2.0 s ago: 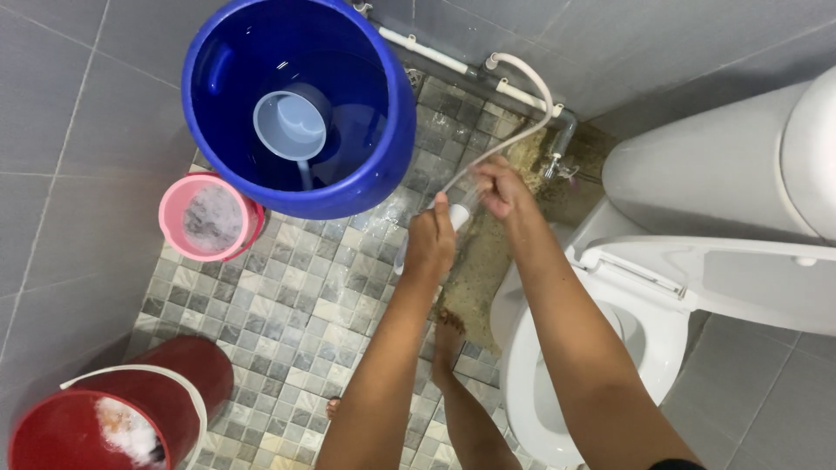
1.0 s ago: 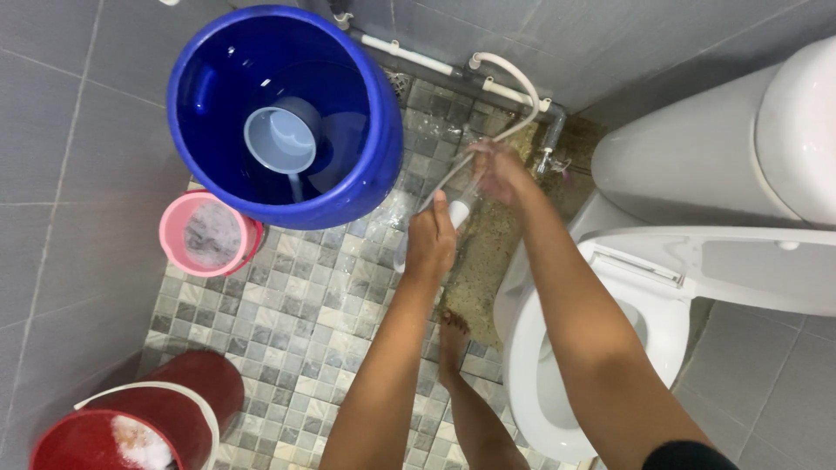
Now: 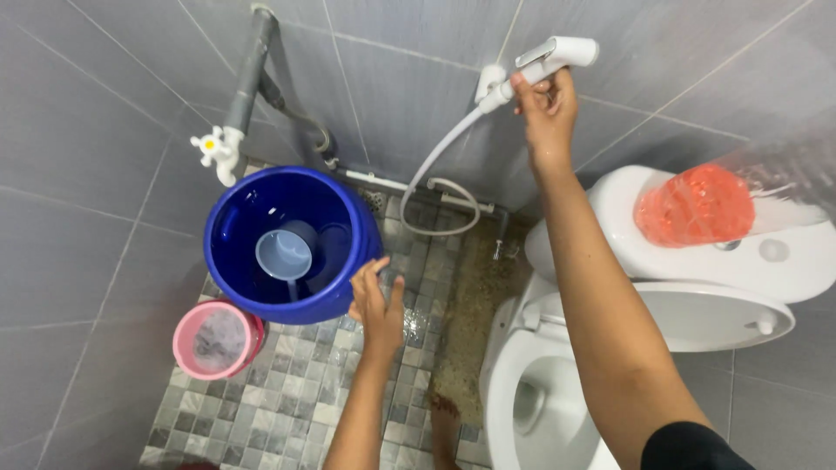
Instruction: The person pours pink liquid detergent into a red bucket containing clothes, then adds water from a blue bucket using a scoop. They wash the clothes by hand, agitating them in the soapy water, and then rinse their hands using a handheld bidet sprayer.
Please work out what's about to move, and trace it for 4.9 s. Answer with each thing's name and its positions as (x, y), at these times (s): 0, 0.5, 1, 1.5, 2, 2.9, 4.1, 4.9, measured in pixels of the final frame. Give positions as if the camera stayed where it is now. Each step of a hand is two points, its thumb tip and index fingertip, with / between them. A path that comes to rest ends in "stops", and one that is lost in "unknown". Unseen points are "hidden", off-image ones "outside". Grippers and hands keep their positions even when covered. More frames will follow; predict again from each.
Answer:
white handheld bidet sprayer: (551, 60) (550, 49) (530, 64) stops
white toilet lid: (692, 317) (692, 317) (692, 317) (607, 304) (560, 422) (547, 415) (549, 399) (549, 399)
small white bottle cap: (773, 249) (773, 249) (773, 249) (773, 249) (773, 249) hidden (776, 251) (739, 255)
left hand: (401, 277)/(387, 258) (409, 301)/(404, 281) (417, 313)/(404, 280) (560, 352)/(564, 330) (528, 384)/(532, 367) (537, 284)/(531, 279) (604, 286)/(603, 276) (701, 261)/(687, 232)
right hand: (517, 75)/(529, 65) (511, 70)/(527, 60) (507, 182)/(525, 176) (733, 346)/(734, 319) outside outside/(577, 439) (749, 254)/(773, 235) (724, 300)/(784, 261)

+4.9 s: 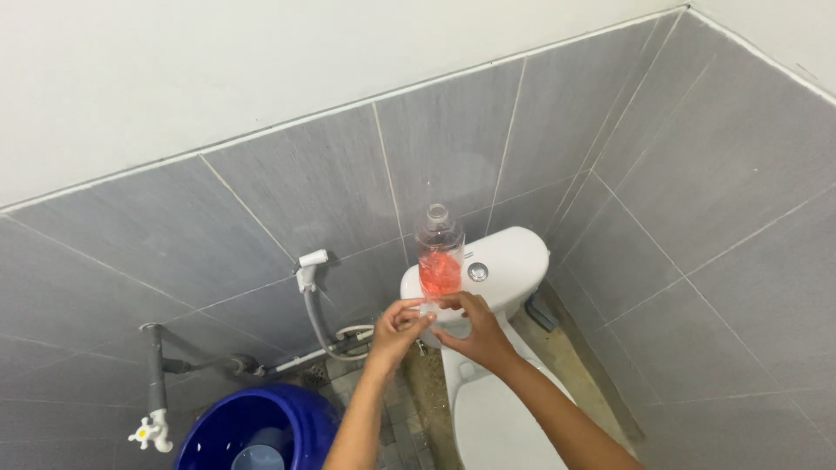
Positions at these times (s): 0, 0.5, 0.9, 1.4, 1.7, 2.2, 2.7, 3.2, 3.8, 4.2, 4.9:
clear bottle of pink detergent: (439, 255) (439, 255) (439, 257) (441, 257) (443, 256) (443, 257) (444, 257) (439, 257) (467, 292) outside outside
small white bottle cap: (428, 309) (392, 303) (390, 271) (439, 206) (440, 205) (439, 206) (442, 207) (437, 214) (477, 264) outside outside
left hand: (429, 317)/(423, 303) (404, 309)/(388, 294) (406, 280)/(390, 261) (458, 220)/(428, 202) (460, 205)/(423, 197) (455, 214)/(430, 198) (450, 217)/(444, 195) (434, 229)/(455, 216) (483, 274)/(471, 246) outside/(737, 431) outside
right hand: (439, 333)/(445, 300) (418, 249)/(475, 217) (421, 239)/(455, 213) (422, 244)/(455, 217) (420, 245)/(455, 211) (421, 245)/(451, 216) (426, 242)/(454, 213) (419, 245)/(454, 217) (456, 299)/(493, 236) outside/(741, 417) outside

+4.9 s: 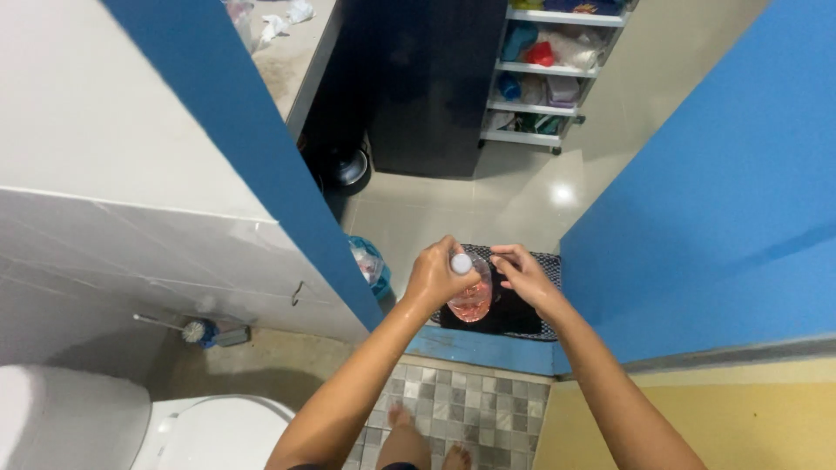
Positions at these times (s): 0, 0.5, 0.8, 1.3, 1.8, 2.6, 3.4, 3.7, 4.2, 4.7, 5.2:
clear bottle of pink detergent: (469, 289) (466, 196) (454, 163) (440, 124) (381, 130) hidden hidden hidden hidden hidden hidden
small white bottle cap: (461, 264) (469, 184) (457, 147) (433, 124) (377, 132) hidden hidden hidden hidden hidden hidden
left hand: (474, 272)/(457, 257) (476, 189)/(464, 177) (463, 152)/(451, 142) (444, 123)/(426, 117) (383, 125)/(371, 129) (284, 173)/(286, 171) (286, 180)/(285, 187) (337, 172)/(327, 173) (346, 138)/(332, 140) (344, 139)/(342, 144) (300, 92)/(311, 79)
right hand: (495, 259)/(494, 252) (497, 178)/(494, 177) (506, 142)/(500, 142) (471, 110)/(465, 117) (411, 141)/(410, 150) (354, 170)/(349, 180) (365, 158)/(363, 166) (367, 145)/(364, 154) (356, 96)/(354, 110) (346, 84)/(348, 92) (352, 57)/(343, 72)

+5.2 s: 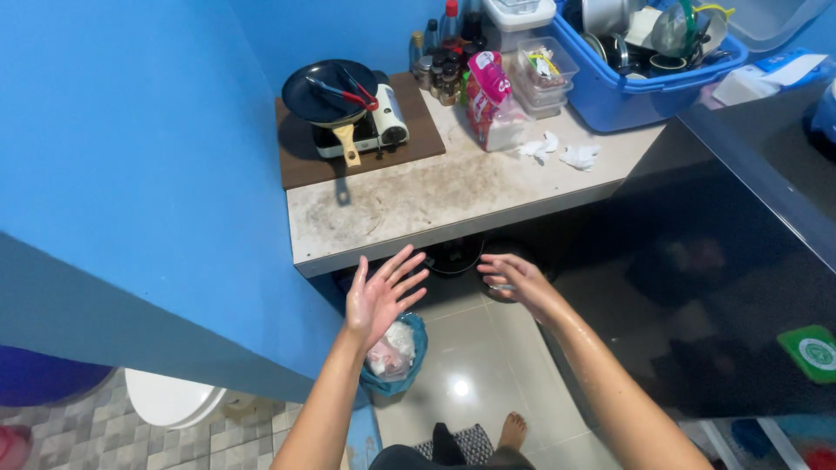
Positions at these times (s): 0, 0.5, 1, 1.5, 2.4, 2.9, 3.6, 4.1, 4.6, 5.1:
crumpled white tissue: (539, 146) (539, 146) (536, 152) (469, 204) (415, 228) (386, 266) (379, 314) (375, 334) (381, 335) hidden
left hand: (363, 257)/(410, 249) (417, 226)/(426, 218) (460, 222)/(458, 206) (456, 222)/(451, 208) (423, 257)/(424, 251) (368, 248)/(368, 239) (351, 313)/(357, 323) (369, 337)/(377, 345) (379, 341)/(385, 348) (388, 352)/(391, 359)
right hand: (496, 262)/(485, 258) (524, 210)/(517, 203) (531, 159)/(532, 147) (478, 201)/(468, 193) (421, 220)/(406, 237) (382, 257)/(373, 259) (419, 278)/(399, 298) (438, 309)/(423, 322) (444, 314)/(431, 324) (423, 322)/(421, 326)

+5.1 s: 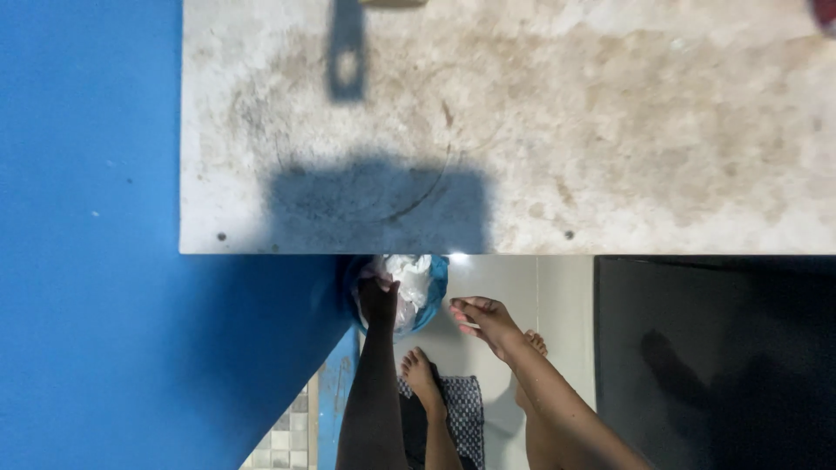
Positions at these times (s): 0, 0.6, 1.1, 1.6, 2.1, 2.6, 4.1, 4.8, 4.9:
left hand: (395, 293)/(397, 300) (462, 339)/(458, 339) outside outside unknown
right hand: (461, 304)/(455, 305) (607, 408)/(594, 399) outside outside outside outside outside outside outside

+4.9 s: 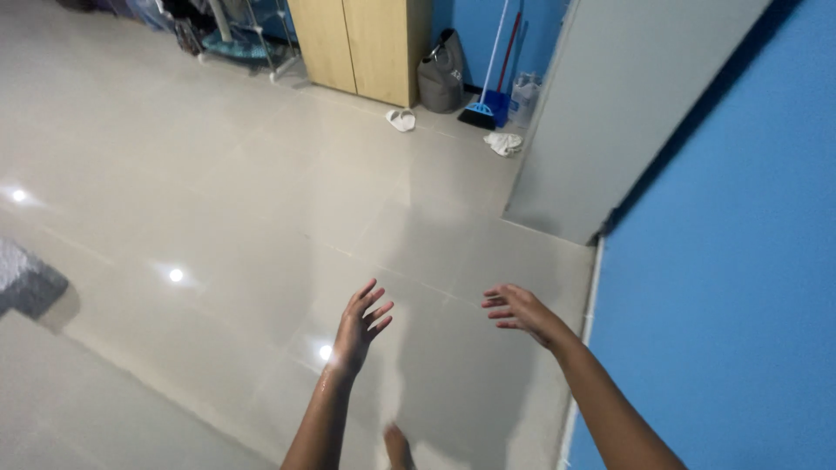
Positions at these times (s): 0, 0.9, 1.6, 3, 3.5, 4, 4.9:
crumpled white garment: (503, 142) (503, 142) (503, 142) (504, 155) (476, 113) (436, 47) (419, 53)
left hand: (369, 296)/(372, 282) (390, 112)/(396, 118) (409, 52)/(414, 65) (464, 131)/(465, 138) (453, 105)/(453, 116) (430, 47)/(435, 52) (415, 52)/(417, 58)
right hand: (501, 286)/(488, 296) (466, 122)/(462, 133) (498, 101)/(493, 110) (487, 155)/(495, 159) (484, 114)/(487, 116) (439, 51)/(441, 49) (430, 62)/(431, 72)

